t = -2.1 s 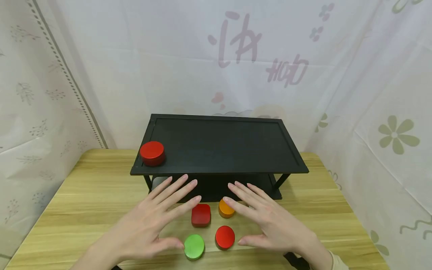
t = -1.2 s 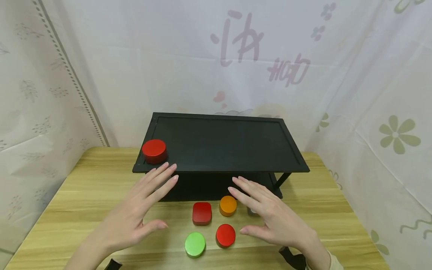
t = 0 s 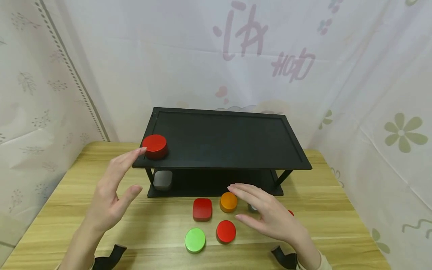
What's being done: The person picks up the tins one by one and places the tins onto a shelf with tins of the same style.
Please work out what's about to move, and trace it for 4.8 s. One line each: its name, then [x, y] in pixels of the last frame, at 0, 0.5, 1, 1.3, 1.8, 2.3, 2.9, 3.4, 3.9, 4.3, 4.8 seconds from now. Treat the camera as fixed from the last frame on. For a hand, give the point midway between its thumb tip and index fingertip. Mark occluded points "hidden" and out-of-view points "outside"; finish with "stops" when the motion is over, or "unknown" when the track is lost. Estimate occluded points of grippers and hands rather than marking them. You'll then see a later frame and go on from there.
left hand: [134, 169] [130, 164] [125, 159] [125, 159] [129, 159] [133, 159] stops
right hand: [229, 206] [227, 211] [226, 212] [226, 211] [226, 211] [225, 212] [220, 220] [220, 224] [219, 229] stops

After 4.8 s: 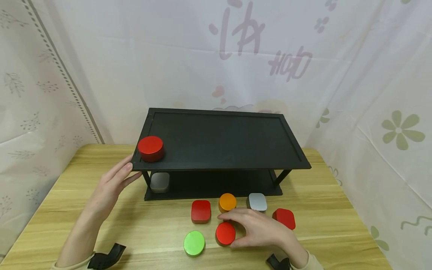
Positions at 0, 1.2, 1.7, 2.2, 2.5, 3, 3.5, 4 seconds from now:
red round tin: [225, 234] [226, 234] [225, 233] [224, 229] [224, 225] [224, 220] [222, 212] [219, 201]
right hand: [219, 234] [218, 238] [218, 235] [216, 232] [217, 228] [217, 223] [214, 214] [210, 204]

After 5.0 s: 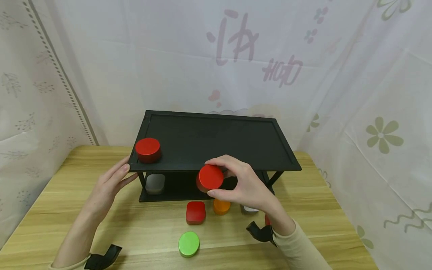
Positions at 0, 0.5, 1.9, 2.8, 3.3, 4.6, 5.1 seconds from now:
red round tin: [210, 178] [207, 167] [199, 152] [194, 149] stops
right hand: [202, 181] [198, 169] [190, 150] [185, 148] [184, 148] [189, 148] [195, 154]

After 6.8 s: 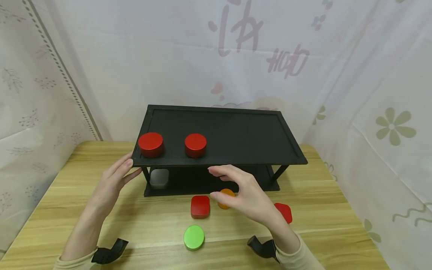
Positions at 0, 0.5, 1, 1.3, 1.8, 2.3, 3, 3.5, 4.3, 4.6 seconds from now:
right hand: [205, 185] [200, 191] [196, 201] [195, 206] [191, 218] [186, 229] [186, 238] [186, 240] [188, 239] [190, 235]

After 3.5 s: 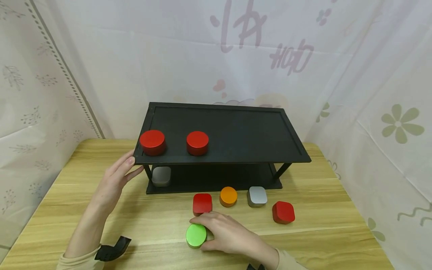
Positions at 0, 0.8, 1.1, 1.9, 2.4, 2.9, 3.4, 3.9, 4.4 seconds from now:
green round tin: [196, 235] [197, 234] [199, 230] [206, 215] [213, 203] [217, 192] [226, 177] [234, 161] [240, 149]
right hand: [188, 238] [190, 237] [192, 233] [199, 218] [206, 205] [210, 194] [220, 179] [228, 162] [234, 150]

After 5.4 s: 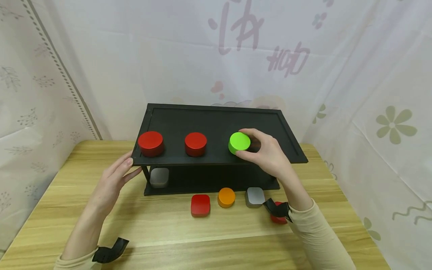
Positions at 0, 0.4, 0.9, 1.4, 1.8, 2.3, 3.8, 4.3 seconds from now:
right hand: [233, 143] [234, 143] [233, 142] [233, 143] [234, 143] [239, 147] [251, 169] [241, 177]

